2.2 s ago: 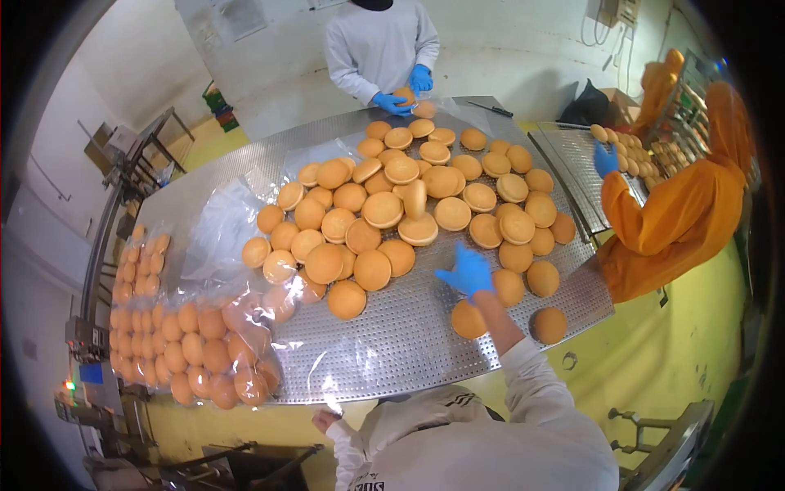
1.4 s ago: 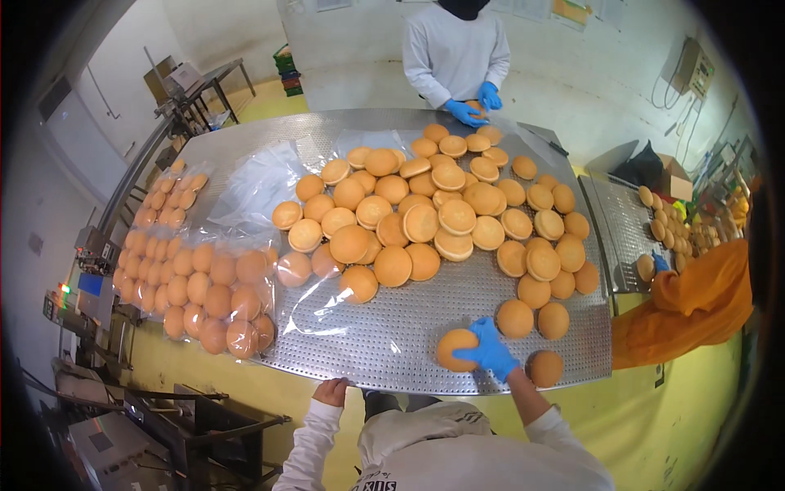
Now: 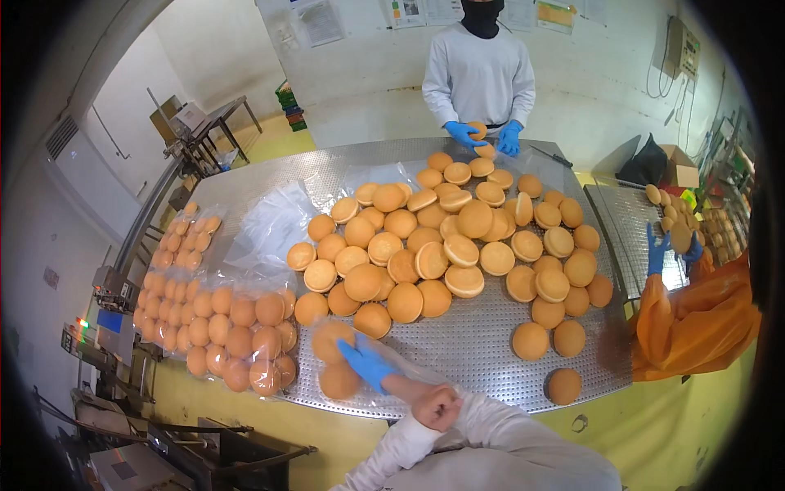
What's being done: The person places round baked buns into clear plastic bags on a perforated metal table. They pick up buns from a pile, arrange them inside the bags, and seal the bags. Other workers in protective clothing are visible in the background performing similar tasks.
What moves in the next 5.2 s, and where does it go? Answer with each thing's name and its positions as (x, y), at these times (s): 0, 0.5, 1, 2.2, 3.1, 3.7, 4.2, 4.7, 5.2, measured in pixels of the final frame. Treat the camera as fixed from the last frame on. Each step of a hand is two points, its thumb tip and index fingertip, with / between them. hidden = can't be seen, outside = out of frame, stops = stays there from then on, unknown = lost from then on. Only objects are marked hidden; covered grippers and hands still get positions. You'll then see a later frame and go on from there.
clear plastic bag: (365, 366) (398, 380) (365, 370) (360, 370) (363, 369) (350, 379) (372, 365) (418, 362) (428, 361)
round golden bun: (334, 341) (342, 347) (342, 347) (342, 347) (342, 347) (342, 347) (342, 347) (358, 355) (374, 353)
round golden bun: (340, 379) (323, 383) (323, 383) (323, 383) (323, 383) (323, 383) (323, 383) (359, 390) (395, 396)
round golden bun: hidden (472, 253) (468, 253) (400, 374) (361, 354) (353, 361) (376, 350) (393, 349) (421, 338)
round golden bun: (464, 280) (464, 280) (464, 280) (396, 407) (329, 400) (343, 402) (377, 390) (418, 377) (453, 365)
left hand: (455, 400)/(442, 410) (401, 401)/(401, 405) (364, 394)/(363, 397) (418, 397)/(413, 400) (417, 429)/(412, 426) (385, 414)/(372, 407) (389, 393)/(374, 379) (390, 368)/(382, 348) (396, 377)/(394, 359)
right hand: (351, 350)/(351, 342) (464, 313)/(470, 287) (467, 268)/(478, 247) (415, 377)/(409, 376) (376, 405)/(380, 391) (361, 363)/(371, 355) (407, 359)/(405, 352) (385, 383)/(393, 352) (393, 372)/(402, 348)

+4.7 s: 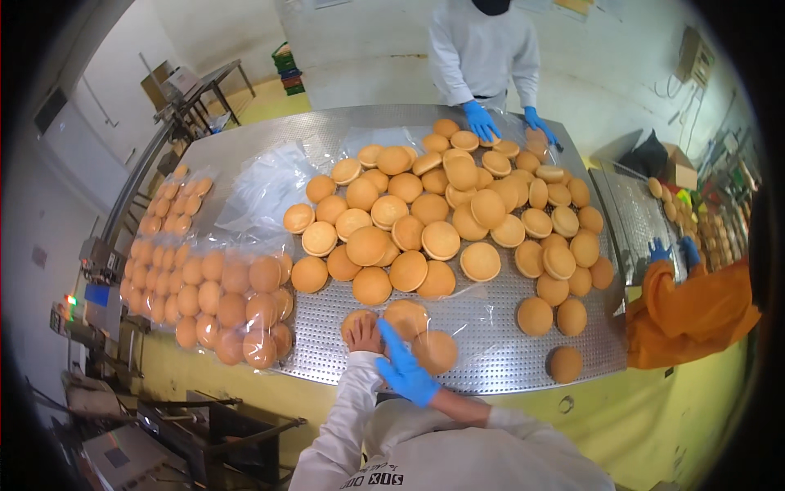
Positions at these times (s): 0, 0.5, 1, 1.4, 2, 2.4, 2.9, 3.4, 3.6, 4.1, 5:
clear plastic bag: (417, 334) (429, 334) (428, 335) (399, 345) (362, 342) (364, 341) (361, 347) (360, 352) (374, 347) (362, 347) (368, 343)
round golden bun: (359, 327) (377, 326) (376, 328) (364, 323) (324, 312) stops
round golden bun: (362, 365) (398, 370) (394, 371) (378, 370) (316, 349) stops
round golden bun: (405, 320) (434, 312) (474, 308) (479, 321) stops
round golden bun: (434, 351) (463, 341) (516, 338) stops
round golden bun: hidden hidden hidden (452, 274) (447, 272) (389, 273) (432, 367) (363, 325) stops
round golden bun: hidden hidden hidden hidden hidden (404, 284) (449, 379) (354, 363) stops
round golden bun: hidden hidden hidden hidden hidden hidden hidden (474, 255) (474, 255) (389, 278) (412, 325)
round golden bun: hidden hidden hidden hidden hidden hidden hidden hidden hidden (326, 270) (398, 358)
left hand: (389, 340)/(380, 319) (395, 350)/(393, 331) (404, 360)/(402, 332) (386, 343)/(383, 325) (420, 381)/(413, 370) (413, 373)/(400, 377) (410, 376)/(404, 373) (425, 382)/(422, 380) (415, 380)/(412, 378) (404, 384)/(399, 377) (430, 373)/(425, 369)
right hand: (389, 357)/(397, 324) (394, 345)/(403, 319) (441, 329)/(450, 313) (435, 329)/(448, 316) (443, 267)/(460, 259) (396, 278)/(400, 260) (426, 345)/(420, 343) (416, 366)/(415, 367) (476, 281)/(484, 277) (395, 270)/(391, 269) (420, 332)/(414, 335)

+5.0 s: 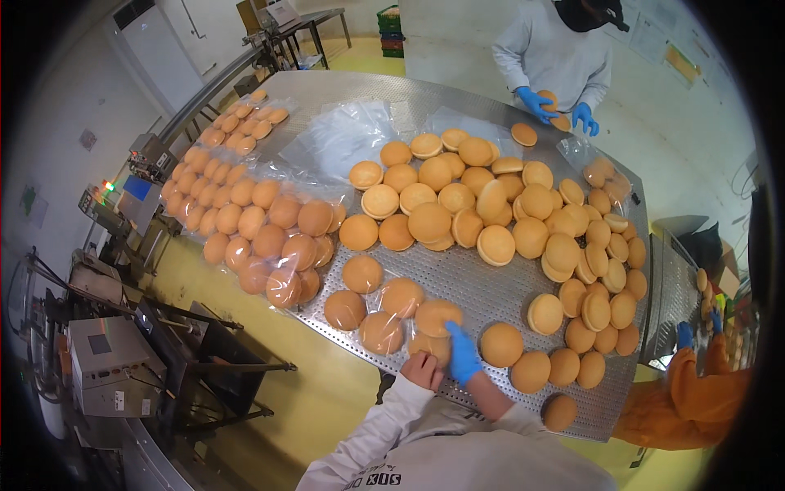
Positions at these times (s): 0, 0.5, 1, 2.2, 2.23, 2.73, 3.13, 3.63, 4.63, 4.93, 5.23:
clear plastic bag: (390, 319) (392, 317) (384, 321) (361, 260) (363, 264) (356, 297) stops
clear plastic bag: hidden hidden hidden (415, 266) (423, 269) (470, 303) (443, 321) (456, 302) (457, 318) (460, 317) (456, 325)
round golden bun: (362, 274) (362, 274) (365, 315) (340, 253) (344, 257) stops
round golden bun: (345, 309) (345, 309) (334, 342) hidden hidden (388, 265) stops
round golden bun: (500, 344) (500, 344) (500, 344) (500, 344) (500, 344) (500, 344) (491, 323) (514, 376) (494, 373) (510, 362) (492, 385)
round golden bun: (531, 372) (531, 372) (531, 372) (531, 372) (531, 372) (527, 372) (532, 371) (518, 381) (492, 400) (496, 392) (492, 414)
round golden bun: (402, 297) (402, 297) (395, 285) (370, 245) (378, 252) (373, 303) stops
round golden bun: (381, 333) (381, 333) (362, 366) hidden hidden (334, 295) stops
round golden bun: (438, 318) (429, 324) (432, 310) hidden hidden (357, 343) stops
round golden bun: (429, 349) (403, 387) stops
left hand: (438, 370)/(435, 365) (423, 389)/(420, 379) (420, 357)/(415, 328) (349, 291)/(341, 273) (362, 301)/(356, 281) (466, 395)/(460, 368) (387, 375)/(397, 368) (412, 383)/(414, 374) (483, 370)/(479, 372) (490, 357)/(484, 358) (482, 376)/(477, 376)
right hand: (444, 327)/(436, 328) (444, 383)/(450, 380) (417, 280)/(421, 277) (450, 280)/(432, 271) (465, 278)/(448, 267) (521, 357)/(543, 350) (478, 336)/(499, 315) (510, 377)/(523, 359) (519, 371)/(500, 366) (531, 373)/(514, 364) (517, 380)/(499, 378)

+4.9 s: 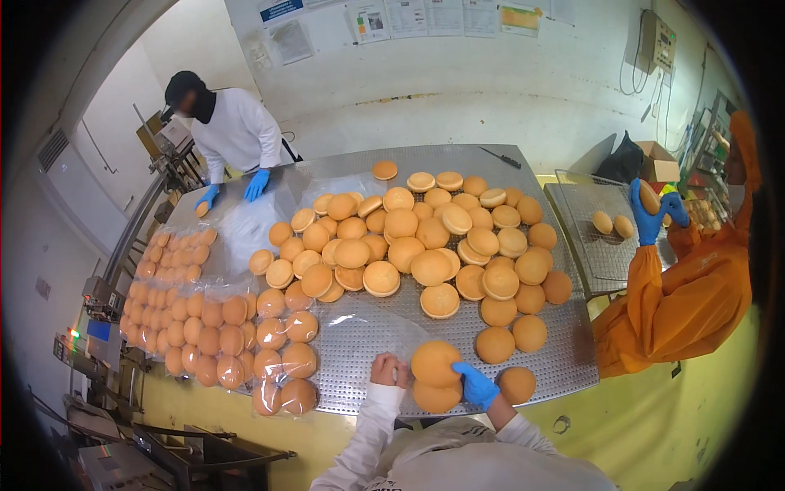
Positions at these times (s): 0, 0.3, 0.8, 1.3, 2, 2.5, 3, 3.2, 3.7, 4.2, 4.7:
clear plastic bag: (368, 344) (378, 353) (379, 338) (364, 345) (381, 359) (378, 359) (376, 356) (381, 359) (380, 359) (376, 358) (361, 353)
round golden bun: (437, 363) (437, 390) (424, 351) (376, 330) (354, 323) stops
round golden bun: (437, 394) (449, 415) (428, 379) (380, 359) (330, 351) stops
round golden bun: hidden hidden hidden hidden hidden hidden hidden (435, 240) (431, 237) (381, 261) (418, 417)
round golden bun: hidden hidden hidden hidden hidden hidden hidden hidden hidden (391, 269) (440, 417)
left hand: (406, 366)/(403, 369) (422, 387)/(419, 388) (411, 380)/(408, 372) (460, 387)/(456, 388) (423, 428)/(419, 425) (421, 412)/(417, 406) (420, 409)/(419, 395) (424, 415)/(423, 401) (424, 416)/(424, 402) (420, 407)/(421, 391) (393, 399)/(387, 401)
right hand: (456, 364)/(440, 364) (452, 376)/(437, 382) (436, 350)/(426, 351) (392, 337)/(381, 334) (378, 389)/(389, 375) (426, 421)/(423, 416) (398, 245)/(413, 233) (428, 236)/(449, 228) (432, 230)/(431, 230) (384, 258)/(384, 250) (424, 399)/(411, 394)

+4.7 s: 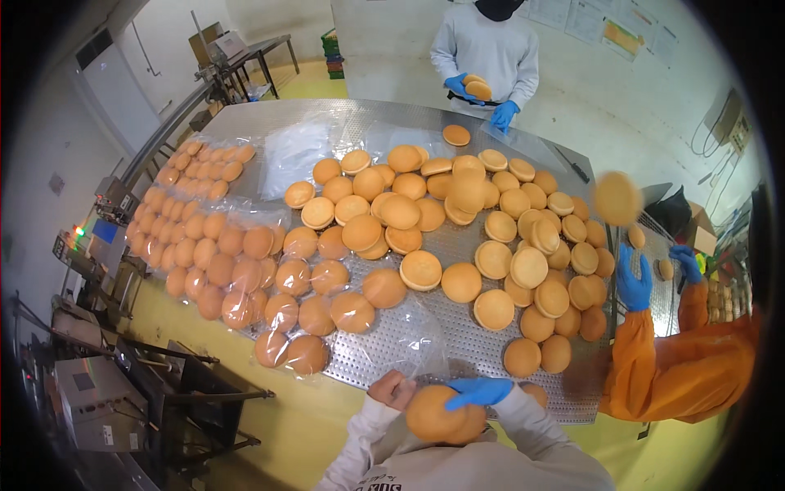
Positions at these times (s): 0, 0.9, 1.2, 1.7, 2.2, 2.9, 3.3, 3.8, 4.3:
round golden bun: (434, 412) (406, 312) stops
round golden bun: (464, 423) (394, 369) (378, 341) stops
round golden bun: hidden hidden hidden hidden hidden (527, 230) (525, 234) (462, 339) (472, 303)
left hand: (413, 387)/(405, 388) (418, 414)/(418, 411) (422, 405)/(419, 400) (427, 394)/(427, 388) unknown
right hand: (447, 397)/(431, 384) (406, 389)/(419, 375) (398, 375)/(410, 368) (453, 230)/(467, 221) (468, 202)/(476, 195) (502, 233)/(525, 216) (540, 221)/(533, 221) (476, 318)/(472, 311) (492, 312)/(506, 295)

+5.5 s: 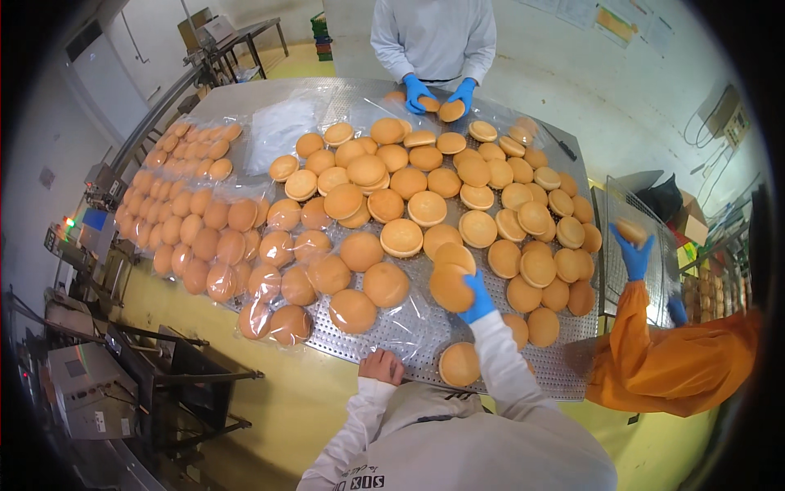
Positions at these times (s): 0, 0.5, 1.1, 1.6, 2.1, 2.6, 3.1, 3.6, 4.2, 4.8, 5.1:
clear plastic bag: (282, 284) (282, 284) (282, 284) (282, 284) (282, 284) (282, 284) (282, 284) (296, 275) (295, 323) (211, 254) (187, 231)
clear plastic bag: (374, 297) (375, 296) (380, 296) (377, 298) (377, 299) (397, 308) (300, 293) (299, 295) (306, 316) (229, 239) (197, 228)
round golden bun: (361, 250) (361, 250) (361, 250) (361, 250) (361, 250) (350, 278) hidden hidden hidden hidden hidden
round golden bun: (329, 274) (329, 274) (329, 274) (329, 274) (329, 274) (347, 318) hidden hidden hidden hidden hidden
round golden bun: (385, 285) (385, 285) (385, 285) (385, 285) (385, 285) (393, 285) (279, 286) (269, 289) (275, 311) (204, 235) (175, 222)
round golden bun: (352, 311) (352, 311) (352, 311) (352, 311) (352, 311) (388, 328) (315, 303) (291, 281) (300, 301) (218, 224) (197, 217)
round golden bun: (451, 287) (435, 337) (407, 356) (397, 350) (393, 340) (437, 337) (352, 263) (321, 258) (333, 278) (263, 206) (225, 198)
round golden bun: (455, 260) (414, 313) (409, 316) (418, 307) (418, 307) (436, 295) (303, 245) (280, 251) (291, 273) (222, 195) (189, 189)
left hand: (399, 364)/(392, 363) (405, 361)/(399, 359) (416, 369)/(416, 365) (395, 374)/(390, 370) (412, 377)/(410, 371) (335, 285)/(327, 290) (276, 365)/(278, 367) (278, 340)/(283, 342) (277, 346)/(283, 349) (168, 277)/(173, 281) (147, 264)/(152, 266)
right hand: (467, 282)/(462, 265) (451, 331)/(429, 327) (419, 352)/(412, 348) (404, 373)/(418, 339) (418, 383)/(416, 380) (457, 317)/(451, 319) (340, 235)/(342, 232) (297, 233)/(307, 215) (304, 256)/(317, 251) (249, 180)/(250, 186) (202, 174)/(205, 179)

